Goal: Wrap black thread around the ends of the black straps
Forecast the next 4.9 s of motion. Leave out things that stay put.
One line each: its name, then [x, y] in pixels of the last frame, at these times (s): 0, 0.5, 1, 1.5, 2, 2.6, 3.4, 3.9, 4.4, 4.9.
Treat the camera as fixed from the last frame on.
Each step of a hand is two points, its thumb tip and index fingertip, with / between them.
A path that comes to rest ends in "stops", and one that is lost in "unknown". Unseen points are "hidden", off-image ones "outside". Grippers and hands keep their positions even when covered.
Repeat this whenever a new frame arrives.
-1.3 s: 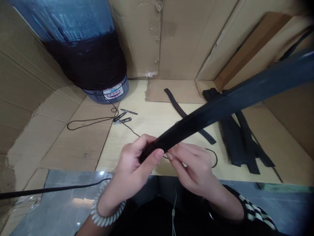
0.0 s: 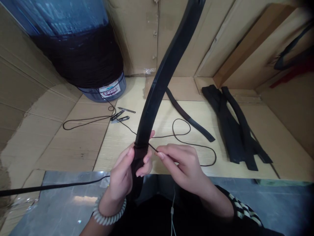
long curved black strap: [153, 105] [153, 106] [165, 115] [174, 113] [163, 126] [158, 121] [159, 118] [169, 111] [195, 139] [196, 135]
black thread: [155, 149] [156, 151] [160, 151] [164, 156] [163, 156] [159, 156] [158, 164] [161, 155] [165, 165] [168, 163]
left hand: [133, 147]/[151, 134] [134, 148]/[155, 146] [153, 157]/[157, 142] [160, 160]/[153, 147] [161, 165]/[159, 160] [156, 160]/[154, 156] [142, 159]/[155, 166] [149, 162]/[155, 145] [163, 169]/[153, 164] [162, 166]/[163, 170]
right hand: [161, 154]/[157, 159] [162, 156]/[158, 160] [163, 155]/[159, 159] [166, 158]/[161, 158] [163, 159]/[161, 164] [163, 161]/[160, 166] [164, 169]/[161, 179] [165, 161]/[160, 164] [166, 163]/[168, 175] [167, 162]/[166, 168]

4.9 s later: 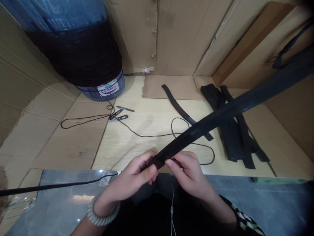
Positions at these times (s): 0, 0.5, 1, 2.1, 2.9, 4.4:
long curved black strap: [194, 133] [185, 124] [181, 112] [163, 88] [167, 81] [173, 86]
black thread: [166, 161] [169, 157] [166, 146] [158, 121] [157, 121] [160, 123]
left hand: [160, 164]/[161, 168] [148, 150]/[153, 183] [146, 144]/[156, 169] [149, 116]/[150, 140] [139, 121]/[152, 140] [150, 126]/[156, 123]
right hand: [165, 160]/[164, 166] [168, 157]/[166, 165] [166, 148]/[164, 155] [162, 125]/[163, 133] [164, 125]/[157, 128] [165, 125]/[160, 130]

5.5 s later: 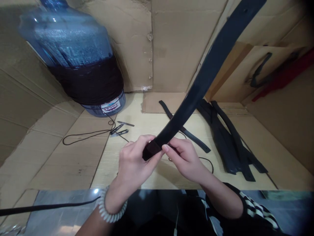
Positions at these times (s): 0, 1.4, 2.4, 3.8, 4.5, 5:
long curved black strap: [182, 116] [160, 110] [195, 132] [182, 116] [177, 115] [176, 115]
black thread: [163, 146] [163, 144] [169, 151] [177, 157] [171, 154] [169, 149]
left hand: [160, 151]/[155, 140] [150, 141]/[165, 155] [167, 151]/[155, 147] [165, 155]/[169, 157] [162, 146]/[170, 171] [157, 148]/[169, 163]
right hand: [162, 146]/[167, 157] [164, 144]/[164, 153] [169, 148]/[180, 163] [173, 148]/[171, 158] [169, 154]/[166, 162] [166, 148]/[170, 157]

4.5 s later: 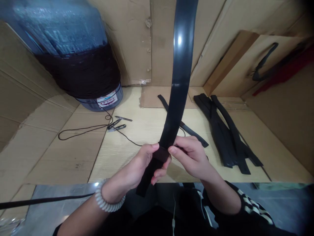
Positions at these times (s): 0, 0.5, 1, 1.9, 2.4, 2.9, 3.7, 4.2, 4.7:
long curved black strap: [176, 108] [175, 108] [198, 128] [183, 112] [188, 117] [192, 115] [183, 113] [194, 120] [196, 123]
black thread: [169, 149] [167, 144] [171, 146] [166, 143] [167, 144] [168, 145] [167, 143] [168, 146] [169, 145]
left hand: [159, 141]/[168, 166] [155, 143]/[167, 158] [166, 150]/[162, 141] [162, 146]/[166, 154] [159, 146]/[159, 146] [160, 146]/[159, 143] [161, 146]/[159, 154] [166, 148]/[159, 152] [163, 146]/[157, 149]
right hand: [166, 149]/[164, 157] [164, 143]/[167, 152] [165, 148]/[164, 142] [162, 144]/[167, 152] [164, 144]/[163, 147] [167, 145]/[168, 153] [163, 142]/[162, 149] [167, 146]/[169, 156] [168, 146]/[171, 153]

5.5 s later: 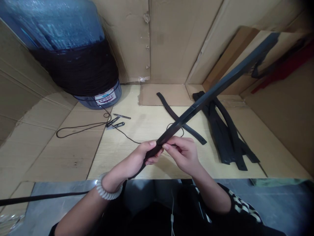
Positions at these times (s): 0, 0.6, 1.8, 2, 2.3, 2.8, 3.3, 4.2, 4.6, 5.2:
long curved black strap: [186, 117] [179, 108] [174, 110] [172, 110] [178, 111] [189, 115] [193, 122] [198, 123] [197, 130] [197, 125]
black thread: [163, 145] [166, 142] [165, 141] [162, 141] [164, 140] [165, 143] [174, 157] [171, 141] [173, 154] [172, 155]
left hand: [157, 140]/[159, 156] [153, 132]/[160, 150] [152, 136]/[158, 148] [150, 135]/[157, 146] [151, 140]/[158, 135] [160, 150]/[158, 135] [161, 143]/[170, 177] [167, 143]/[157, 140] [157, 137]/[169, 173] [166, 144]/[165, 163]
right hand: [162, 145]/[162, 152] [164, 144]/[167, 150] [160, 144]/[164, 149] [160, 142]/[163, 150] [161, 144]/[161, 146] [163, 144]/[169, 153] [172, 154]/[166, 158] [169, 140]/[175, 151] [172, 154]/[169, 164] [171, 154]/[173, 160]

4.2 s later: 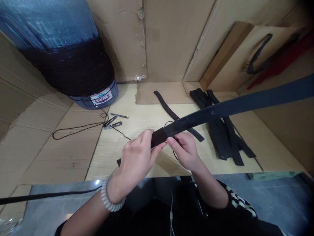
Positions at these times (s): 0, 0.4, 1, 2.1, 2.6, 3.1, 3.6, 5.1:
long curved black strap: [193, 120] [192, 128] [192, 122] [194, 121] [196, 121] [194, 120] [195, 125] [193, 126]
black thread: [168, 139] [169, 152] [168, 152] [169, 147] [169, 150] [167, 153] [169, 142] [169, 143]
left hand: [163, 141]/[153, 139] [153, 136]/[166, 171] [161, 142]/[162, 161] [162, 152]/[160, 133] [164, 150]/[165, 135] [163, 155]/[166, 151] [157, 140]/[161, 133] [154, 145]/[158, 139]
right hand: [165, 138]/[171, 149] [168, 152]/[166, 162] [167, 152]/[170, 158] [167, 144]/[169, 155] [168, 149]/[163, 149] [165, 151]/[166, 156] [165, 144]/[169, 148] [165, 146]/[173, 156]

